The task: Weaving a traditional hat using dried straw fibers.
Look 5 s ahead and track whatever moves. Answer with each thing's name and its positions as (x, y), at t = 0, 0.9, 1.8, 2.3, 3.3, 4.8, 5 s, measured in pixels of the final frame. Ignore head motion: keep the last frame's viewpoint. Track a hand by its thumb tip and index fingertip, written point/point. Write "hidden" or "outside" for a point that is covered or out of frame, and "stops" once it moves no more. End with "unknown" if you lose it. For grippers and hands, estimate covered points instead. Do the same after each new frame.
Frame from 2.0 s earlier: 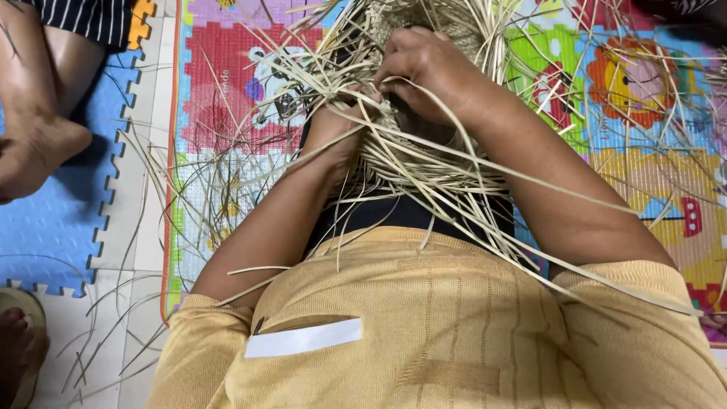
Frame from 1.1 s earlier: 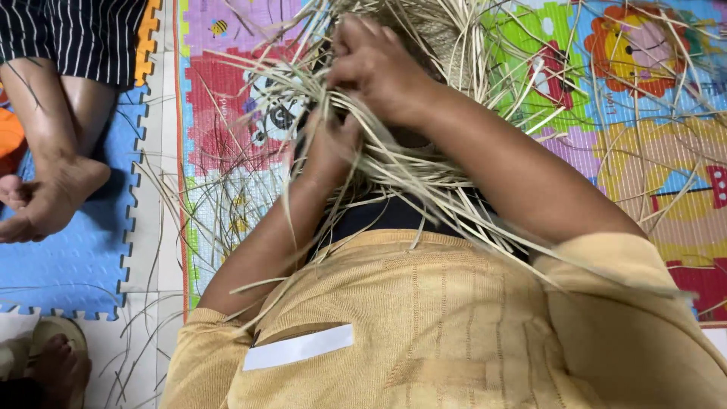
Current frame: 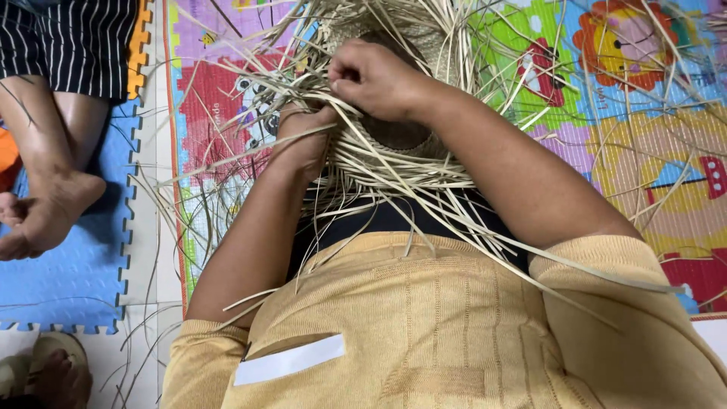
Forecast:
partly woven straw hat on wooden mold: (392, 89) (386, 83) (387, 98) (391, 93) (376, 91) (363, 98) (363, 95)
left hand: (345, 105)/(343, 97) (350, 119)/(347, 115) (353, 97)/(336, 129) (351, 98)/(348, 99) (328, 162)/(326, 160) (335, 168)/(342, 164) (331, 168)/(341, 166)
right hand: (336, 87)/(335, 86) (340, 119)/(333, 101) (447, 98)/(446, 52) (548, 84)/(531, 68) (367, 156)/(347, 123) (335, 172)/(321, 162) (332, 169)/(314, 158)

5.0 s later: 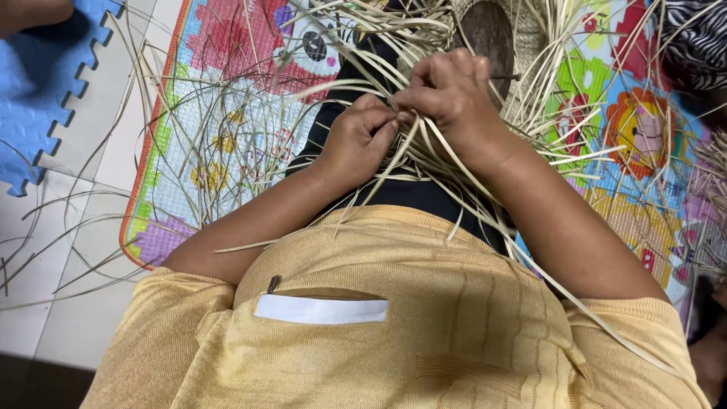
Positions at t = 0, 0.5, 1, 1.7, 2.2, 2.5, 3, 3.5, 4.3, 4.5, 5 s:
left hand: (398, 121)/(408, 124) (402, 114)/(405, 122) (404, 103)/(398, 118) (404, 103)/(405, 108) (408, 98)/(403, 108) (413, 93)/(406, 104) (412, 90)/(406, 99) (419, 105)/(415, 96) (424, 83)/(422, 92) (419, 84)/(419, 83) (429, 75)/(426, 82)
right hand: (402, 123)/(394, 103) (411, 135)/(403, 121) (396, 94)/(389, 64) (406, 104)/(412, 100) (414, 111)/(412, 104) (404, 101)/(403, 75) (413, 100)/(413, 94) (402, 80)/(409, 67) (436, 121)/(426, 109) (424, 103)/(425, 97) (425, 76)/(428, 63)

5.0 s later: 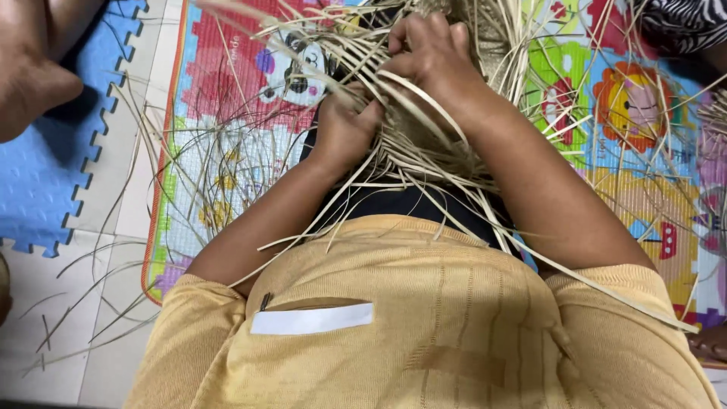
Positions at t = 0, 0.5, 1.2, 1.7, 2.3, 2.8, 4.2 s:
partly woven straw hat on wooden mold: (438, 70) (441, 75) (453, 74) (447, 83) (452, 72) (452, 72) (448, 82)
left hand: (390, 95)/(390, 101) (387, 106)/(383, 115) (389, 102)/(385, 101) outside/(275, 15) (157, 179)/(164, 186) (266, 136)/(267, 141) (411, 77)/(403, 89)
right hand: (383, 97)/(383, 86) (393, 106)/(379, 95) (378, 125)/(374, 137) (480, 176)/(463, 187) (538, 225)/(532, 222) (561, 207)/(562, 204) (409, 172)/(411, 157)

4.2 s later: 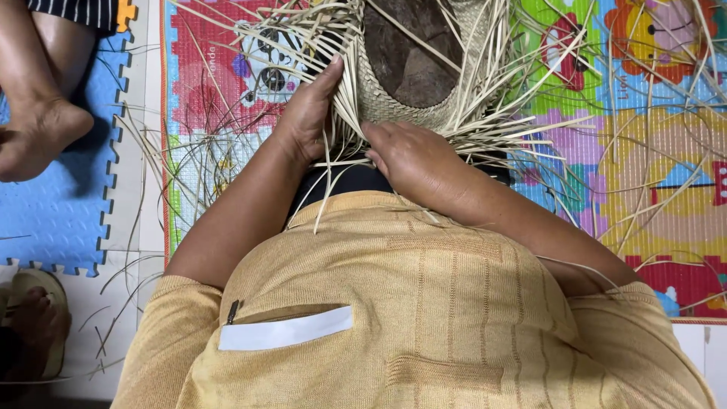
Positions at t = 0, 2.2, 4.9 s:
single long straw strand: hidden (637, 160) (80, 145)
left hand: (343, 58)/(353, 70) (194, 247)/(201, 256) (52, 257)/(57, 224)
right hand: (367, 157)/(368, 141) (618, 188)/(608, 187) unknown

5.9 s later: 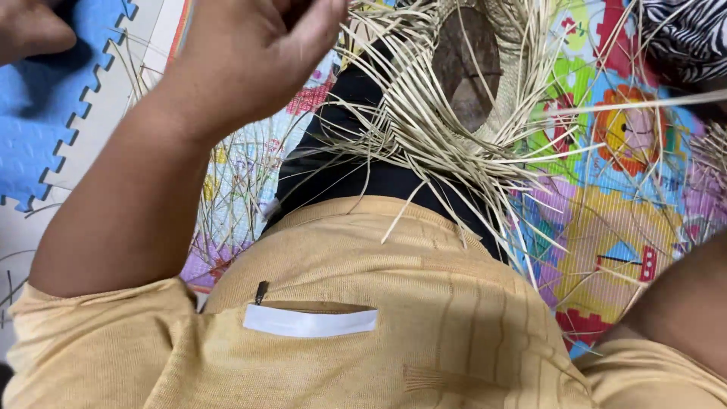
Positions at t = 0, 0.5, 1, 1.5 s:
partly woven straw hat on wooden mold: (466, 70) (466, 70) (462, 70) (441, 61)
single long straw strand: (625, 106) (435, 75) (461, 58) (339, 113)
right hand: (649, 2)/(644, 6) (445, 76)/(444, 64) (500, 46)/(495, 48) (395, 119)/(381, 118)

